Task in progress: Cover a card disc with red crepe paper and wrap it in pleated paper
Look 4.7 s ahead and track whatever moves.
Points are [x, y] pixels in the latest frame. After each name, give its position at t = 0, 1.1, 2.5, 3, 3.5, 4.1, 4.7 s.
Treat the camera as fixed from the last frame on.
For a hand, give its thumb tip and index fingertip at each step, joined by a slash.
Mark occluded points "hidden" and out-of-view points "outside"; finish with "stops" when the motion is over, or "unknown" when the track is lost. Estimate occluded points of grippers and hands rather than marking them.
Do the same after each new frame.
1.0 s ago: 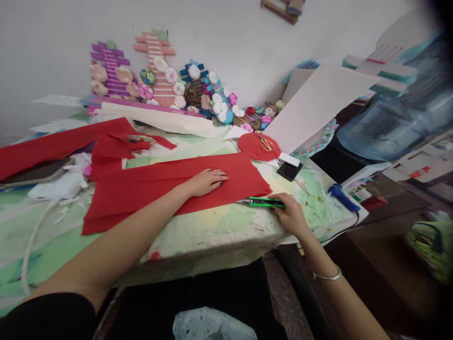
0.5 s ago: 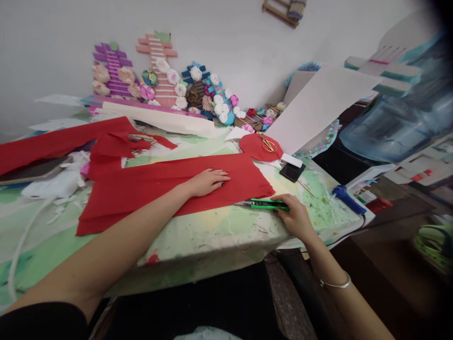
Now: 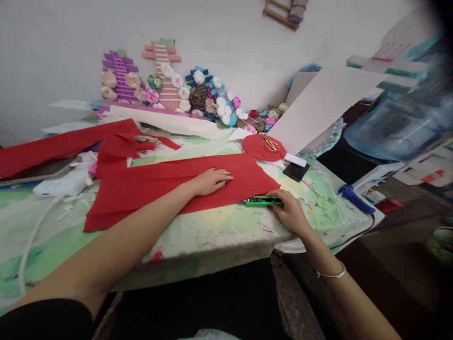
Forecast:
green utility knife: [260, 201] [262, 203] [251, 202] [255, 204] [250, 200] stops
right hand: [273, 206]/[266, 198] [275, 207]/[267, 199] [265, 205]/[256, 196] [269, 206]/[261, 199] [264, 203]/[255, 196] stops

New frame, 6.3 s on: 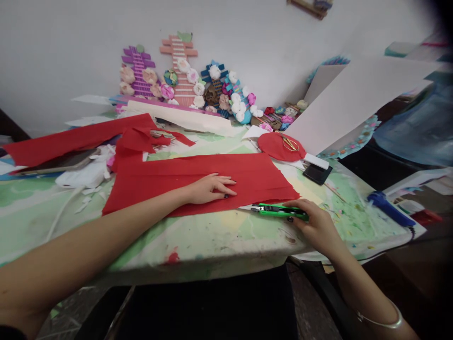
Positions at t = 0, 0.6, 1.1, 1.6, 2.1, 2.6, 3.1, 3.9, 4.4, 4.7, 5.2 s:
green utility knife: [277, 211] [276, 209] [268, 206] [272, 208] [265, 206] [271, 208] [259, 205] [261, 208] [256, 209] [261, 210] [247, 208]
right hand: [293, 216]/[284, 207] [292, 214]/[283, 204] [283, 210]/[274, 202] [288, 213]/[279, 204] [278, 210]/[270, 201] [285, 211]/[277, 204] [273, 208]/[264, 199] [274, 211]/[267, 203] [272, 211]/[263, 204] [276, 215]/[268, 207] [262, 210]/[254, 203]

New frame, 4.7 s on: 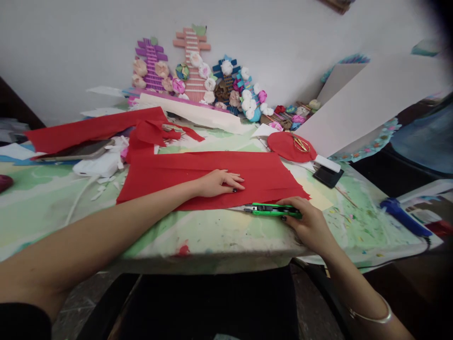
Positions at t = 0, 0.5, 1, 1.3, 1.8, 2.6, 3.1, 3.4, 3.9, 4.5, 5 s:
green utility knife: [270, 210] [257, 206] [266, 211] [258, 208] [266, 214] [251, 208] [255, 212] [250, 211] [254, 212] [244, 209] [246, 210]
left hand: [233, 190]/[245, 190] [234, 189]/[245, 189] [234, 190]/[245, 188] [233, 189]/[243, 185] [233, 188]/[242, 186] [202, 187]/[210, 184] [202, 188]/[209, 186] [202, 188]/[210, 185] [202, 187]/[211, 183] [213, 193]/[222, 176] [214, 192]/[222, 176]
right hand: [286, 215]/[278, 207] [272, 210]/[264, 202] [282, 215]/[274, 207] [272, 213]/[265, 205] [281, 220]/[274, 211] [265, 211]/[258, 203] [270, 217]/[262, 207] [266, 215]/[257, 206] [267, 217]/[260, 208] [259, 214]/[251, 204] [262, 216]/[254, 206]

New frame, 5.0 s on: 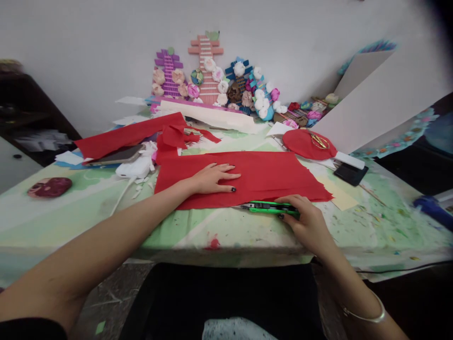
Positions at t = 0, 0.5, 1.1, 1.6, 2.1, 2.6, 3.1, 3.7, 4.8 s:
green utility knife: [268, 208] [267, 209] [266, 208] [277, 215] [319, 228] [309, 218] [333, 168] [319, 144] [301, 203]
wide folded red crepe paper sheet: [231, 179] [231, 179] [231, 179] [231, 179] [231, 179] [231, 179] [231, 179] [242, 176] [259, 169]
right hand: [285, 213]/[276, 204] [283, 213]/[275, 204] [282, 214]/[274, 205] [300, 222]/[292, 212] [349, 205]/[337, 203] [325, 224]/[326, 218] [323, 181]/[329, 185] [314, 160]/[321, 158] [316, 210]/[314, 207]

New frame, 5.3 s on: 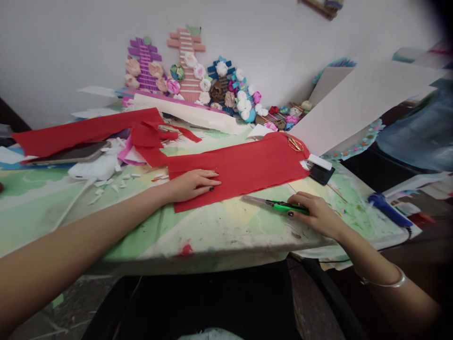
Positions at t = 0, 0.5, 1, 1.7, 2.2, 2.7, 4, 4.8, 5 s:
green utility knife: [276, 205] [275, 206] [274, 205] [274, 199] [266, 194] [257, 194] [254, 197] [254, 198] [249, 197]
right hand: [290, 211]/[289, 209] [289, 212]/[288, 209] [289, 212]/[287, 209] [285, 204]/[282, 200] [274, 196]/[270, 191] [268, 197]/[263, 192] [266, 198]/[259, 193] [265, 200]/[258, 194] [260, 199]/[254, 193]

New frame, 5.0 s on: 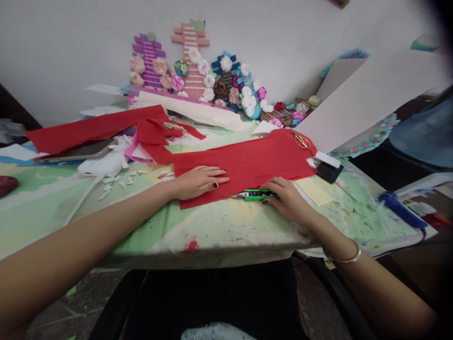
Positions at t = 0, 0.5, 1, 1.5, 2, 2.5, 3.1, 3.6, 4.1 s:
green utility knife: [254, 195] [264, 199] [250, 196] [257, 202] [244, 199] [248, 202] [244, 199] [233, 201] [236, 203]
right hand: [265, 196]/[259, 191] [278, 201]/[272, 195] [261, 198]/[255, 192] [271, 204]/[265, 198] [256, 201]/[250, 196] [261, 204]/[255, 199] [257, 200]/[251, 196] [247, 203]/[241, 198] [250, 205]/[244, 199]

